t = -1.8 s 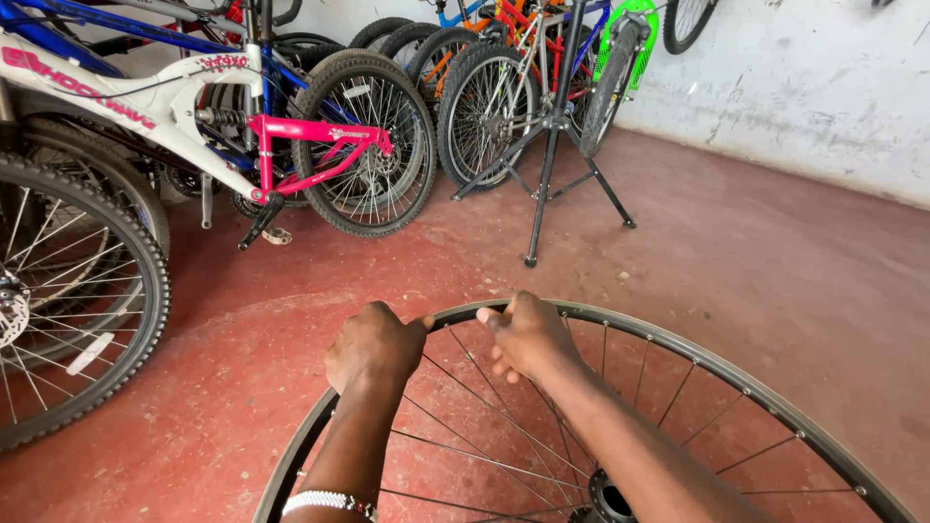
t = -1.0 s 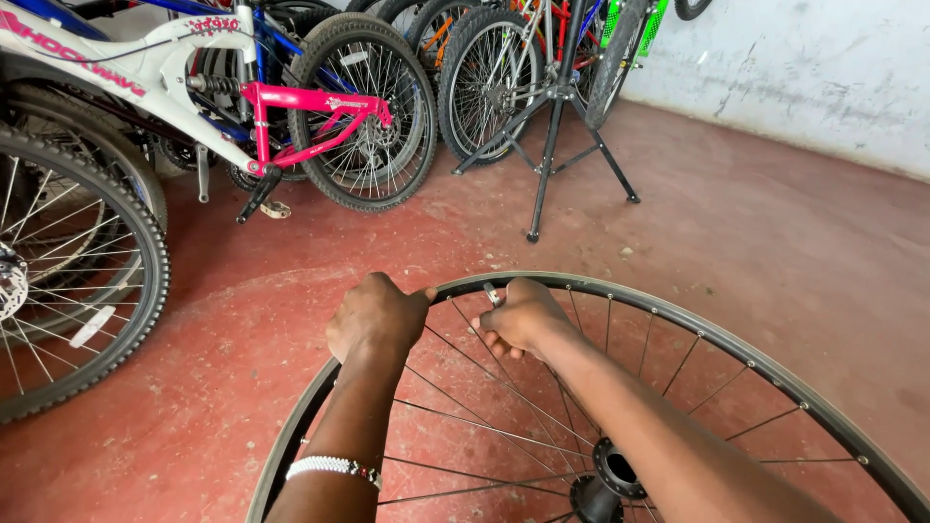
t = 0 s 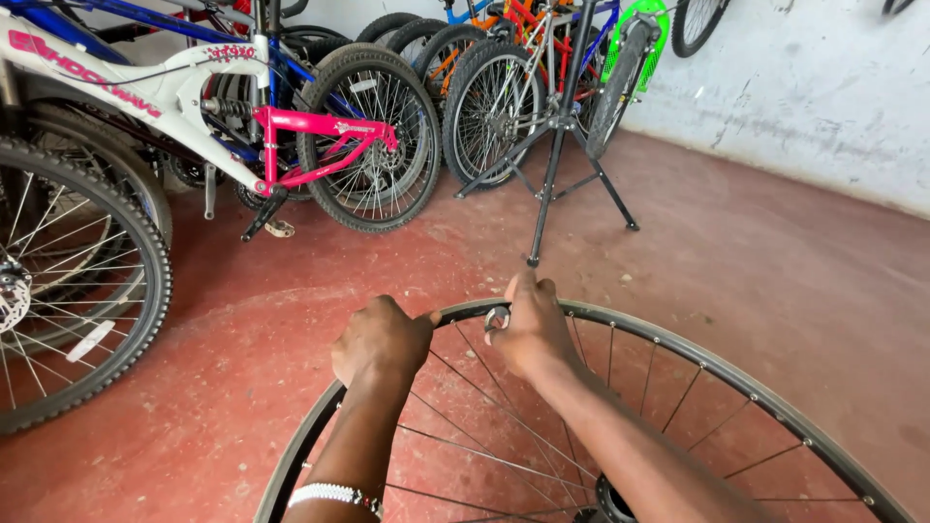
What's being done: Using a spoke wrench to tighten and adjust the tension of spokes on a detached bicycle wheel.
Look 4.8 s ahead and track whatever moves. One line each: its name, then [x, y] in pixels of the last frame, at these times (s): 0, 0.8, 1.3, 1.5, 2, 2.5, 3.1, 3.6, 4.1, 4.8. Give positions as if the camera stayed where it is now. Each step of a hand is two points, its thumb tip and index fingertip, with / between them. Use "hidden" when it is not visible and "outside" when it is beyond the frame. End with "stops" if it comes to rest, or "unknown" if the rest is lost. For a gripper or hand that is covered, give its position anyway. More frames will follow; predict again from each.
detached bicycle wheel: [613, 500] [620, 495] [618, 494] [613, 486] [609, 495] [608, 490] [598, 476] [594, 465] [605, 461] [608, 462]
small metal spoke wrench: [497, 318] [499, 321] [497, 322] [497, 328] [476, 318] [469, 329] [474, 335] [530, 289] [529, 308] [523, 302]
left hand: [433, 319]/[398, 332] [438, 321]/[402, 333] [438, 317]/[401, 330] [437, 319]/[401, 330] [432, 318]/[406, 330] [437, 319]/[408, 332] [435, 316]/[415, 319] [380, 307]/[356, 329] [399, 306]/[357, 363] [397, 294]/[360, 366]
right hand: [489, 335]/[513, 300] [488, 347]/[495, 359] [502, 311]/[504, 331] [507, 313]/[510, 333] [488, 309]/[490, 315] [476, 327]/[485, 335] [486, 329]/[495, 332] [547, 288]/[531, 294] [542, 297]/[527, 313] [531, 299]/[522, 317]

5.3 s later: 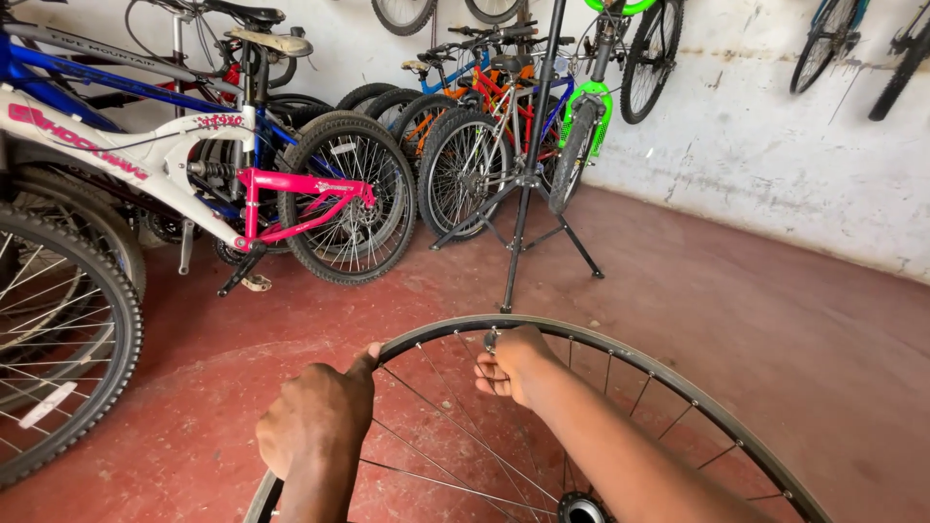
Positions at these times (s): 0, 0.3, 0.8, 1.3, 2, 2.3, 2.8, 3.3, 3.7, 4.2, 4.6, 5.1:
left hand: [368, 345]/[332, 418] [372, 345]/[337, 420] [370, 358]/[335, 420] [370, 362]/[332, 424] [366, 359]/[331, 427] [365, 362]/[329, 433] [364, 355]/[334, 438] [364, 358]/[331, 438] [366, 357]/[331, 431] stops
right hand: [500, 344]/[486, 347] [493, 354]/[491, 348] [493, 355]/[489, 357] [486, 361]/[483, 364] [486, 349]/[488, 358] [474, 365]/[483, 366] [485, 358]/[478, 361] [484, 353]/[475, 352] [487, 352]/[487, 369] [475, 366]/[475, 377] [499, 342]/[491, 356] [489, 344]/[499, 357]

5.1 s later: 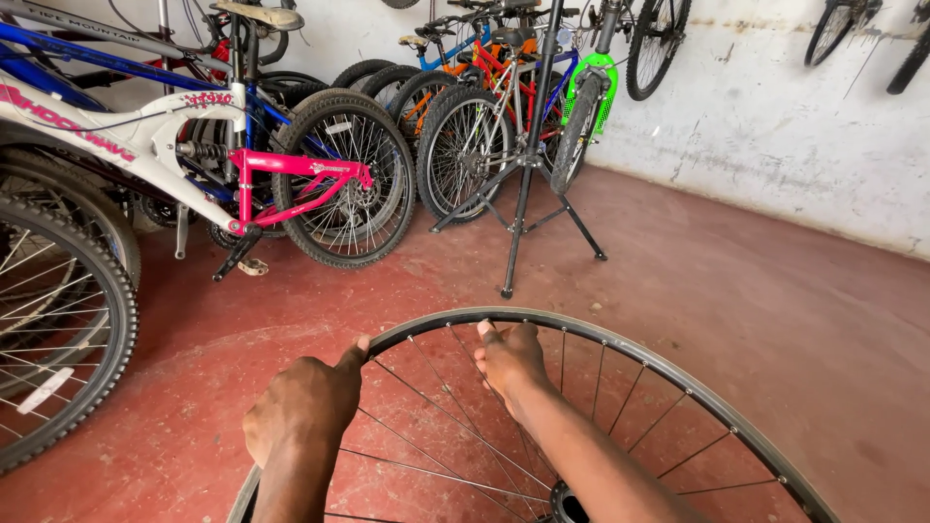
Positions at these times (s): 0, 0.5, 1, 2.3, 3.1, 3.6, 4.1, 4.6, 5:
right hand: [485, 325]/[496, 338] [486, 335]/[479, 345] [476, 346]/[477, 350] [481, 345]/[494, 344] [482, 356]/[479, 374] [496, 346]/[482, 348] [481, 343]/[492, 332] [477, 340]/[498, 339] [490, 349]/[484, 350]

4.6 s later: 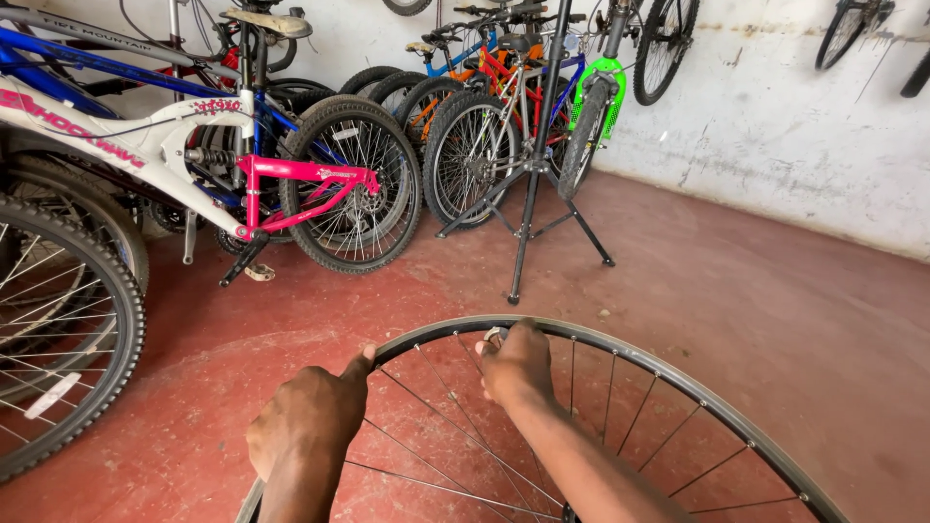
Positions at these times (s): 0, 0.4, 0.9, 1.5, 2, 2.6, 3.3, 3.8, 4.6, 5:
detached bicycle wheel: [574, 514] [578, 515] [581, 510] [570, 487] [567, 487] [563, 479] [562, 489] stops
small metal spoke wrench: [494, 337] [499, 337] [499, 339] [500, 344] [499, 338] [499, 342] [471, 355] [464, 344] [470, 340] [481, 334]
right hand: [483, 347]/[505, 346] [496, 356]/[490, 357] [492, 329]/[489, 343] [490, 341]/[493, 353] [497, 351]/[506, 340] [503, 342]/[518, 342] [481, 354]/[481, 355] [470, 344]/[474, 347] [480, 339]/[486, 338] [494, 331]/[493, 339]

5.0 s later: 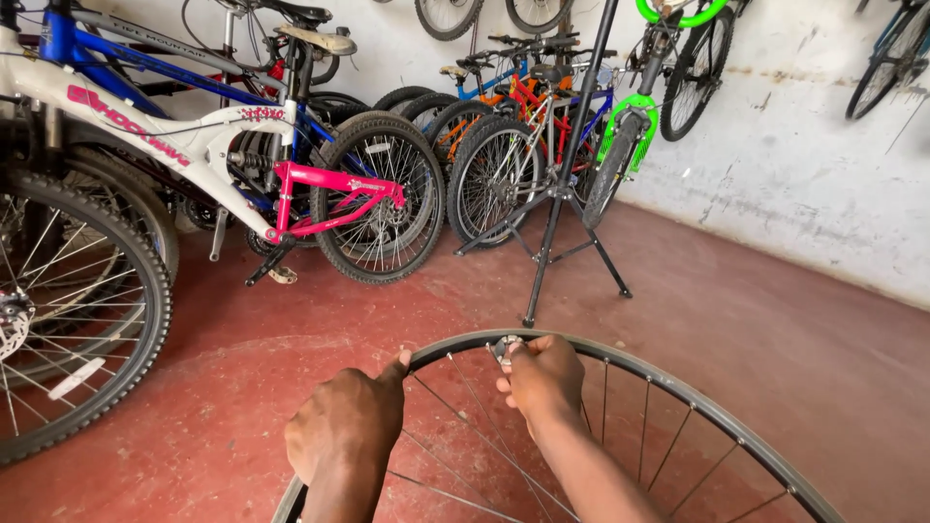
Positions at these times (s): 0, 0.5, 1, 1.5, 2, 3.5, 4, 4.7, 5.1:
detached bicycle wheel: [587, 519] outside outside outside outside outside stops
small metal spoke wrench: [504, 350] [494, 357] [489, 364] [491, 359] stops
left hand: [398, 352]/[364, 426] [395, 356]/[360, 423] [397, 357]/[362, 421] [396, 358]/[362, 421] [397, 358]/[364, 421] [406, 362]/[358, 404] stops
right hand: [518, 348]/[517, 356] [506, 355]/[509, 365] [501, 364]/[500, 367] [498, 359]/[503, 361] [489, 363]/[493, 358] [493, 359]/[493, 370] [511, 328]/[501, 356] [493, 374]/[499, 385] [482, 356]/[496, 353]

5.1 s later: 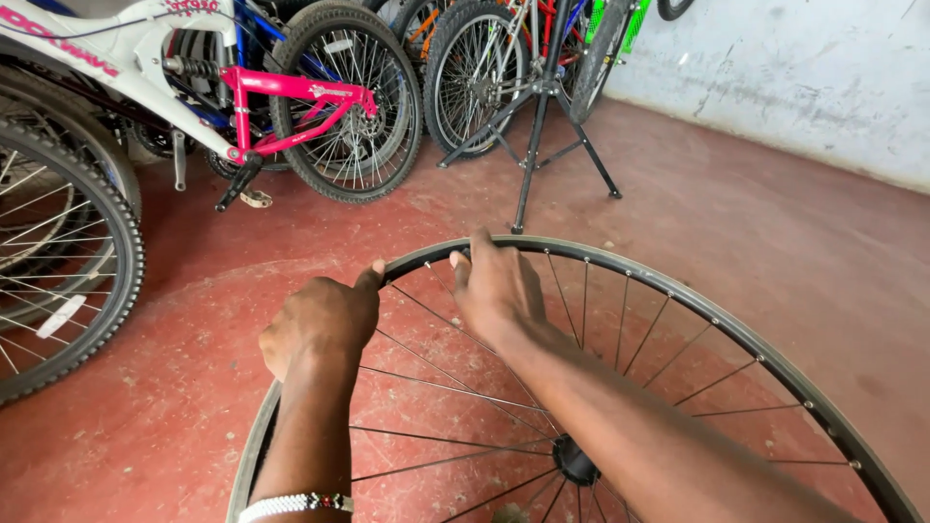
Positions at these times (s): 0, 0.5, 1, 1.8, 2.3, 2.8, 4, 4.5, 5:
detached bicycle wheel: [577, 458] [576, 454] [577, 456] [566, 464] [560, 460] [579, 462] [610, 504] [616, 501] [602, 463]
small metal spoke wrench: [468, 257] [470, 256] [468, 256] [465, 294] [475, 283] stops
left hand: [375, 270]/[332, 314] [374, 271]/[328, 308] [375, 270]/[330, 313] [378, 300]/[368, 307] [466, 304]/[427, 285] [520, 371]/[485, 339] [553, 385]/[510, 330] [564, 385]/[513, 333] [558, 376]/[518, 340]
right hand: [457, 261]/[472, 258] [475, 272]/[506, 252] [465, 262]/[467, 275] [470, 290]/[465, 298] [483, 272]/[476, 278] [488, 251]/[471, 295] [480, 268]/[474, 282] [483, 270]/[474, 286] [487, 274]/[478, 289]

